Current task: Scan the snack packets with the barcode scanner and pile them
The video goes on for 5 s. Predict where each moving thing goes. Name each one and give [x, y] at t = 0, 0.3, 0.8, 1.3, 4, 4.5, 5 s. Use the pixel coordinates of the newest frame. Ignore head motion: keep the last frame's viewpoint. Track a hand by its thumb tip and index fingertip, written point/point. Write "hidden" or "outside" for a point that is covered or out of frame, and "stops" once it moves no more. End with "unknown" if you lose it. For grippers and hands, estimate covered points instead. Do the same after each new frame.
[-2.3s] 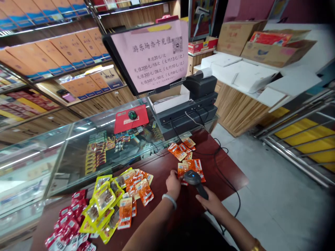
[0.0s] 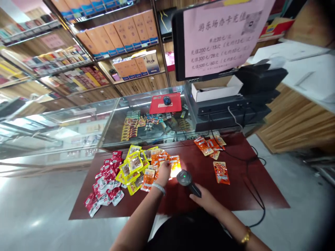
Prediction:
black handheld barcode scanner: [187, 181] [188, 183] [228, 188] [236, 191] [191, 172] [220, 164] [218, 165]
orange snack packet: [175, 166] [166, 168] hidden hidden hidden hidden hidden
left hand: [171, 164]/[172, 166] [161, 164]/[160, 162] [217, 172]/[213, 160] [218, 168]/[216, 159] [161, 161]/[156, 156] [198, 149]/[196, 149] [202, 153]/[200, 154]
right hand: [191, 195]/[188, 184] [193, 198]/[190, 186] [227, 202]/[226, 194] [234, 202]/[232, 196] [195, 185]/[193, 177] [221, 174]/[220, 173] [219, 175]/[218, 174]

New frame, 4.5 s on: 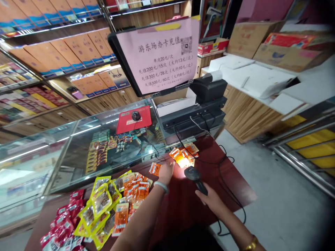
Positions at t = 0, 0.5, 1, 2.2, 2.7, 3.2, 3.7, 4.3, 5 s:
black handheld barcode scanner: [195, 177] [193, 179] [167, 192] [196, 185] [190, 187] [184, 192] [169, 195] [173, 186] [187, 181]
orange snack packet: [155, 169] [155, 169] [155, 169] [155, 169] [155, 169] [155, 169] [155, 169] [147, 173] [144, 171]
orange snack packet: hidden [177, 162] [153, 183] hidden hidden hidden hidden hidden hidden
orange snack packet: hidden hidden [185, 167] [189, 169] [170, 186] [165, 197] [143, 192] hidden hidden
left hand: [174, 164]/[173, 164] [179, 167]/[178, 168] [153, 187]/[154, 189] [181, 164]/[180, 165] [166, 186]/[165, 190] [163, 194]/[160, 191] [140, 195]/[138, 190] [160, 181]/[158, 169] [179, 157]/[173, 150]
right hand: [196, 190]/[196, 187] [195, 192]/[195, 188] [170, 208]/[171, 201] [197, 198]/[198, 194] [192, 201]/[192, 198] [187, 208]/[190, 206] [173, 211]/[173, 201] [175, 199]/[176, 195] [188, 195]/[190, 192]

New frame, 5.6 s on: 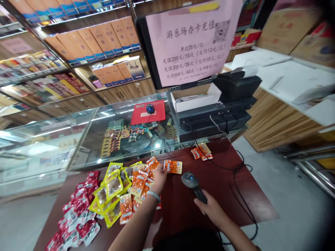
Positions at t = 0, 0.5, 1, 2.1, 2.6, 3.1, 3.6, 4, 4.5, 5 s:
black handheld barcode scanner: [192, 184] [176, 184] [200, 174] [182, 178] [190, 180] [211, 183] [202, 184] [197, 180] [176, 187] [154, 195]
orange snack packet: [173, 167] [158, 176] [164, 178] hidden hidden hidden hidden hidden hidden hidden
orange snack packet: [198, 153] [198, 153] [198, 153] [172, 174] [172, 174] hidden hidden hidden hidden hidden
orange snack packet: [205, 150] [205, 150] [205, 150] [205, 150] [205, 150] [203, 150] [184, 170] [185, 170] [168, 178] [158, 184]
left hand: [170, 169]/[168, 166] [154, 180]/[152, 177] [189, 161]/[187, 154] [168, 179]/[167, 180] [174, 169]/[173, 163] [209, 162]/[210, 155] [178, 176]/[175, 167] [178, 175]/[177, 172] [164, 187]/[163, 184] [144, 192]/[142, 188]
right hand: [194, 199]/[194, 196] [177, 199]/[178, 193] [201, 186]/[200, 184] [183, 192]/[183, 188] [191, 194]/[191, 190] [211, 195]/[210, 192] [203, 197]/[203, 196] [198, 193]/[199, 192] [177, 201]/[177, 196] [153, 208]/[157, 199]

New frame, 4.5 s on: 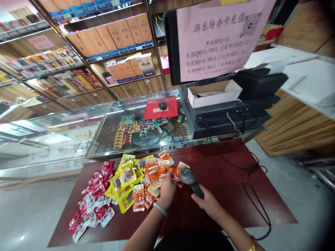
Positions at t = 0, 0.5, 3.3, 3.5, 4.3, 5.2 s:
black handheld barcode scanner: [189, 180] [168, 185] [176, 204] [176, 210] [188, 203] [204, 197]
orange snack packet: [181, 171] [171, 175] hidden hidden hidden hidden
left hand: [176, 180]/[174, 177] [156, 183]/[155, 179] unknown
right hand: [191, 193]/[191, 189] [168, 197]/[170, 190] [176, 217]/[177, 211] [176, 223]/[177, 212] [188, 217]/[189, 211] [200, 208]/[200, 204]

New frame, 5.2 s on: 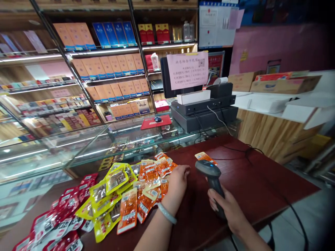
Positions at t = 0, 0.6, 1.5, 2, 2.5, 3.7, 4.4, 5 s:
black handheld barcode scanner: [211, 175] [211, 175] [212, 176] [204, 181] [210, 178] [213, 182] [204, 188] [209, 190]
orange snack packet: hidden [185, 170] [183, 170] [177, 161] [200, 158] stops
orange snack packet: hidden hidden hidden hidden hidden hidden [174, 192] [187, 183]
left hand: [188, 173]/[191, 168] [193, 183]/[191, 171] [187, 176]/[183, 174] [174, 164]/[175, 165] [191, 159]/[190, 156] [192, 172]/[192, 167] [172, 199]/[165, 193] [183, 188]/[179, 183]
right hand: [210, 189]/[209, 189] [210, 189]/[210, 190] [211, 189]/[213, 193] [208, 195]/[207, 197] [212, 192]/[209, 192] [216, 197]/[215, 201] [207, 205]/[208, 207] [215, 206]/[209, 201]

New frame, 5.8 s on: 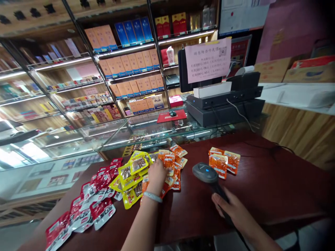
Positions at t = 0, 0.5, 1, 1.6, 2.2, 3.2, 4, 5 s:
black handheld barcode scanner: [209, 178] [222, 178] [234, 178] [221, 171] [225, 173] [229, 170] [220, 173] [239, 172]
orange snack packet: [178, 151] [178, 151] [178, 151] [178, 151] [196, 157] [202, 159] hidden hidden
orange snack packet: [166, 160] [187, 157] [215, 153] [226, 146] [226, 146] [226, 146] [226, 146] hidden
orange snack packet: hidden hidden hidden hidden hidden hidden [169, 161] [210, 148]
left hand: [169, 168]/[161, 165] [178, 156]/[178, 160] [204, 153]/[204, 153] [192, 154]/[182, 147] [195, 161]/[196, 149] [196, 164]/[191, 156] [178, 173]/[170, 165] [213, 149]/[211, 154]
right hand: [213, 192]/[215, 198] [229, 192]/[222, 186] [240, 190]/[233, 187] [227, 183]/[226, 189] [231, 185]/[229, 189] [236, 183]/[233, 191] [225, 186]/[225, 191] [247, 185]/[238, 181]

